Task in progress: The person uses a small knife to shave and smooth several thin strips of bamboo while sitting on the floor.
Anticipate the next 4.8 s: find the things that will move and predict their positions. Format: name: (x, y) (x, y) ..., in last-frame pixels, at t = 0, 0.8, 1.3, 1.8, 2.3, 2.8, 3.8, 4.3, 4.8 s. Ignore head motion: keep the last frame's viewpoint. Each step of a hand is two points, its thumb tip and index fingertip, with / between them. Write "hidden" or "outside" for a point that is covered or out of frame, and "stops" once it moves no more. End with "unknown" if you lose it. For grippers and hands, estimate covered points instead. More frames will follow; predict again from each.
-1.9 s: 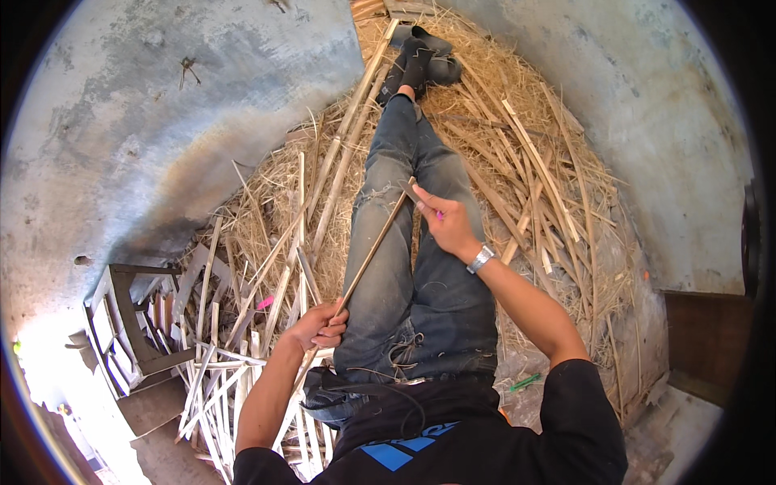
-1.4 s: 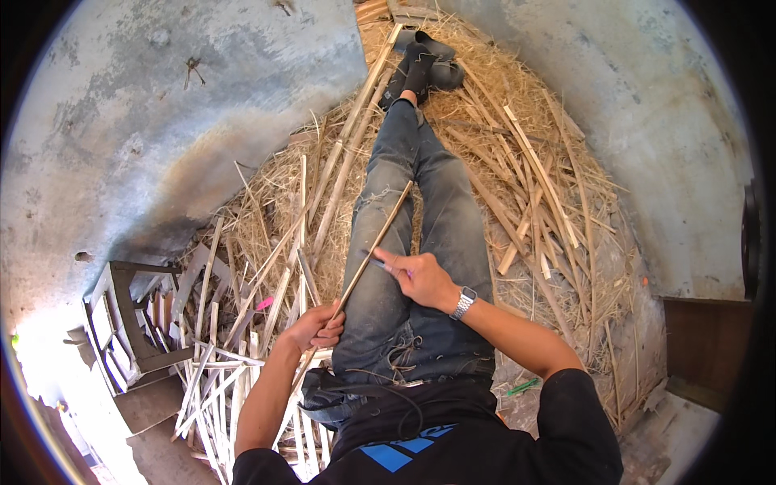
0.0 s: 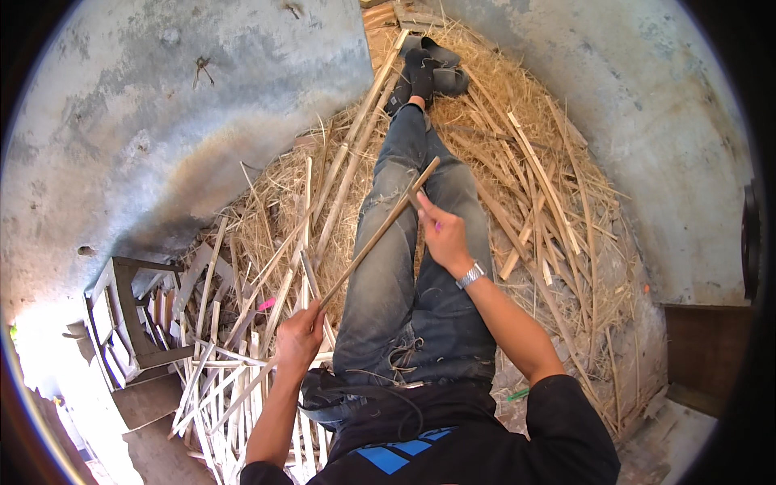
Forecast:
small knife with pink handle: (427, 212) (436, 183) (431, 202) (385, 258) (403, 233) (405, 241) (384, 238) (509, 192) (527, 231)
thin flat bamboo strip with a knot: (338, 285) (345, 276) (341, 277) (350, 271) (357, 261) (356, 260) (361, 260) (355, 262) (352, 266)
left hand: (323, 313)/(321, 302) (309, 322)/(308, 313) (309, 319)/(310, 307) (327, 309)/(326, 298) (338, 295)/(336, 293) (348, 282)/(342, 288) (353, 283)/(350, 277) (339, 293)/(337, 284) (331, 298)/(330, 287)
right hand: (416, 229)/(407, 206) (432, 184)/(432, 168) (423, 212)/(414, 190) (399, 247)/(384, 228) (408, 230)/(399, 212) (396, 242)/(391, 228) (376, 243)/(384, 243) (507, 173)/(504, 184) (536, 200)/(524, 211)

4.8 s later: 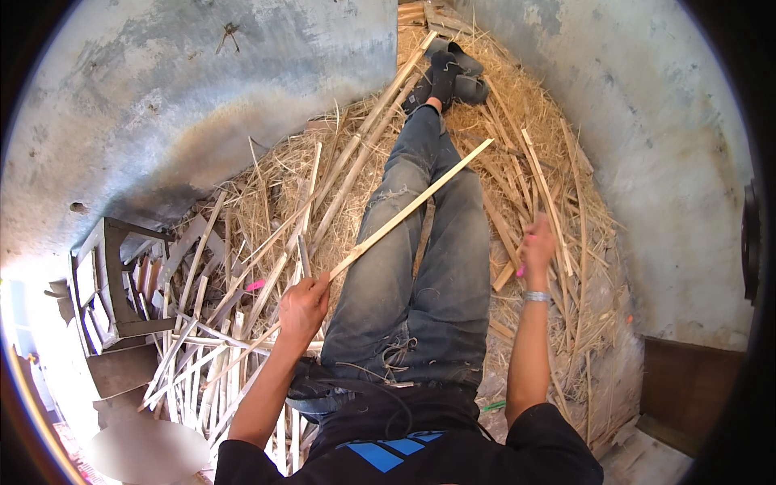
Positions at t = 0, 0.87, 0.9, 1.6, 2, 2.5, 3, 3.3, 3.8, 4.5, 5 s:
small knife with pink handle: (529, 246) (447, 200) (440, 205) (401, 249) (399, 245) (427, 231) (397, 246) (405, 258) (438, 231) (418, 307) (398, 238)
thin flat bamboo strip with a knot: (353, 257) (353, 256) (353, 255) (365, 242) (366, 244) (370, 245) (370, 247) (374, 254) (366, 243) (375, 235) (376, 238)
left hand: (327, 287)/(327, 276) (326, 285)/(327, 273) (326, 285)/(327, 274) (344, 271)/(344, 261) (348, 269)/(346, 262) (347, 272)/(350, 256) (348, 274)/(347, 264) (351, 276)/(349, 274) (346, 272)/(341, 275) (358, 266)/(350, 258) (364, 268)/(356, 255)
right hand: (541, 217)/(528, 226) (447, 198)/(450, 217) (440, 203)/(443, 221) (397, 242)/(403, 258) (397, 237)/(405, 267) (397, 234)/(405, 228) (390, 248)/(396, 251) (394, 256)/(404, 259) (418, 220)/(414, 224) (412, 297)/(400, 290) (392, 234)/(398, 248)

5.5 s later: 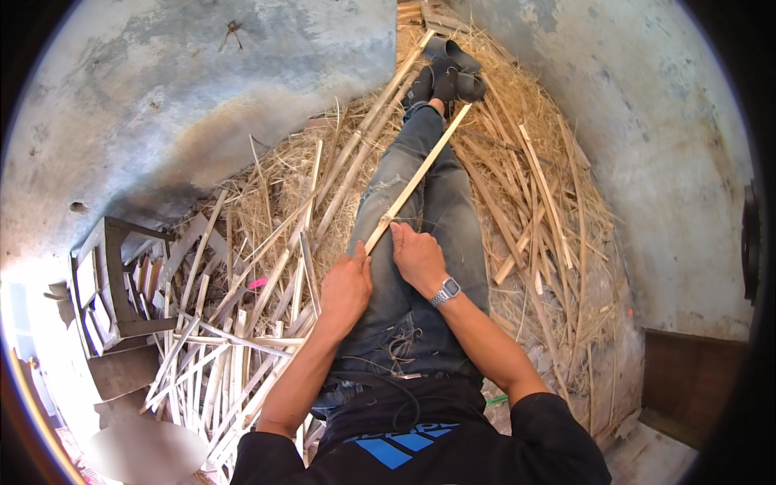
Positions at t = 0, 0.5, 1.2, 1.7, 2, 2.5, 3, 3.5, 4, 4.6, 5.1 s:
small knife with pink handle: (398, 229) (398, 215) (410, 219) (447, 199) (520, 190) (449, 167) (423, 201) (394, 222) (408, 245) (405, 232) (508, 174)
thin flat bamboo strip with a knot: (381, 228) (382, 224) (385, 223) (376, 221) (377, 227) (374, 228) (377, 233) (377, 228) (376, 229) (377, 225) (367, 247)
left hand: (369, 260)/(360, 246) (370, 256)/(361, 239) (369, 261)/(361, 244) (362, 251)/(361, 251) (361, 257)/(357, 247) (357, 255)/(355, 253) (361, 257)/(359, 256) (362, 254)/(359, 255) (363, 256)/(361, 253) (364, 254)/(362, 251) (347, 279)/(344, 261)
right hand: (393, 227)/(403, 239) (395, 216)/(400, 229) (387, 218)/(405, 226) (425, 194)/(431, 209) (517, 174)/(505, 187) (451, 162)/(451, 181) (421, 197)/(426, 214) (395, 217)/(400, 235) (399, 220)/(409, 252) (385, 239)/(391, 247) (509, 171)/(497, 192)

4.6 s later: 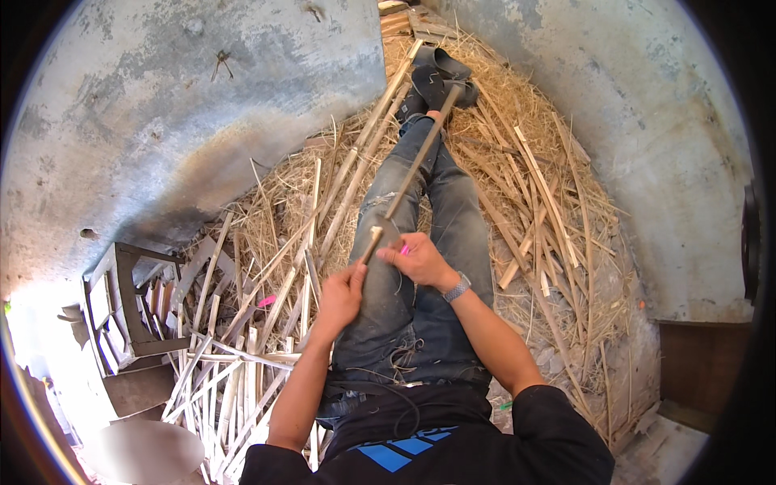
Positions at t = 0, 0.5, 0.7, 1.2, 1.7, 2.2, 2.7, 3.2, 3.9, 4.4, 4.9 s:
small knife with pink handle: (400, 245) (500, 179) (466, 179) (451, 186) (432, 196) (471, 176) (455, 182) (443, 182) (441, 175) (431, 208) (483, 174)
thin flat bamboo strip with a knot: (373, 240) (365, 262) (364, 263) (365, 263) (361, 264) (355, 269) (355, 269) (352, 268) (348, 270) stops
left hand: (363, 269)/(361, 266) (348, 294)/(344, 276) (346, 294)/(341, 277) (349, 293)/(344, 274) (345, 293)/(339, 273) (333, 299)/(330, 278) (334, 300)/(330, 279) (335, 298)/(331, 285) (334, 294)/(331, 287) (327, 305)/(325, 287) (310, 313)/(307, 296)
right hand: (381, 253)/(388, 260) (500, 175)/(491, 197) (467, 174)/(467, 194) (451, 184)/(449, 200) (434, 197)/(434, 211) (471, 170)/(472, 191) (453, 188)/(451, 200) (448, 183)/(448, 195) (446, 178)/(441, 183) (407, 213)/(433, 226) (465, 163)/(476, 187)

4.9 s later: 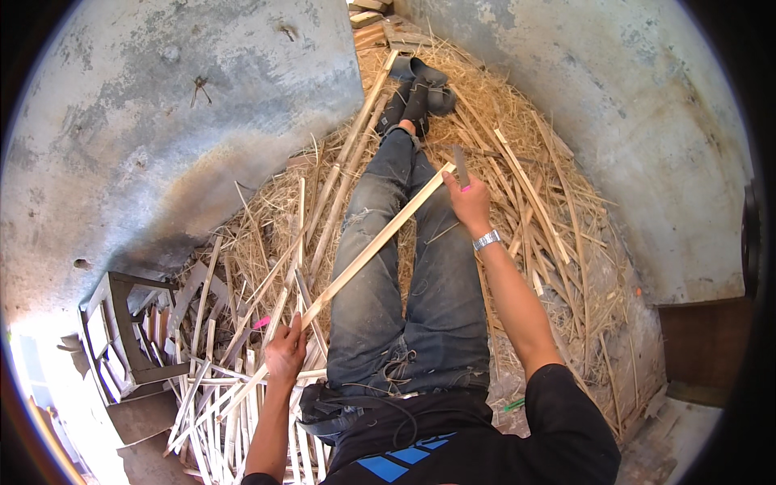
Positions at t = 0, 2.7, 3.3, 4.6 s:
small knife with pink handle: (464, 181) (421, 225) (419, 228) (546, 284)
left hand: (303, 331)/(299, 315) (24, 308)/(43, 213) (30, 280)/(53, 210) (179, 324)/(183, 332)
right hand: (446, 172)/(458, 194) (399, 227)/(407, 225) (399, 228)/(405, 232) (554, 266)/(541, 264)

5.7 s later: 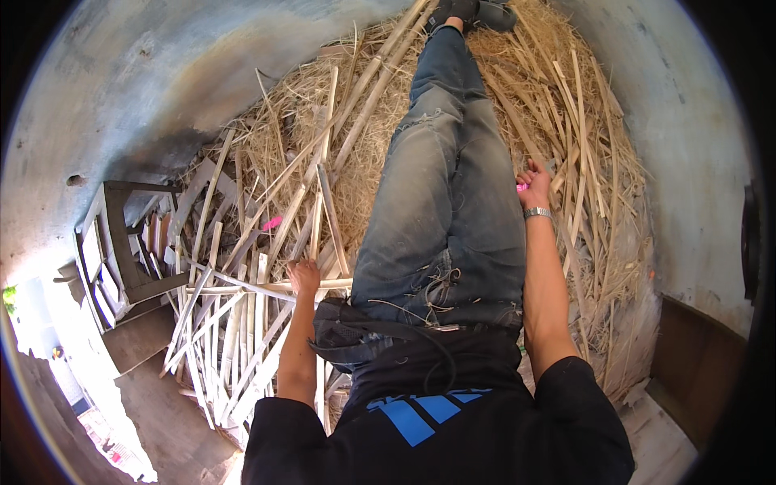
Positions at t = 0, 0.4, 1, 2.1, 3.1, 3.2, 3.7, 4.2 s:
left hand: (313, 261)/(308, 260) (318, 249)/(310, 244) (302, 301)/(279, 291) (310, 302)/(301, 293) (295, 285)/(283, 279) (296, 285)/(284, 278) (311, 302)/(304, 298) (272, 378)/(266, 375)
right hand: (534, 159)/(529, 161) (530, 159)/(526, 160) (529, 161)/(524, 164) (525, 167)/(519, 168) (525, 165)/(521, 170) (526, 165)/(522, 170) (525, 167)/(518, 169) (517, 169)/(511, 170)

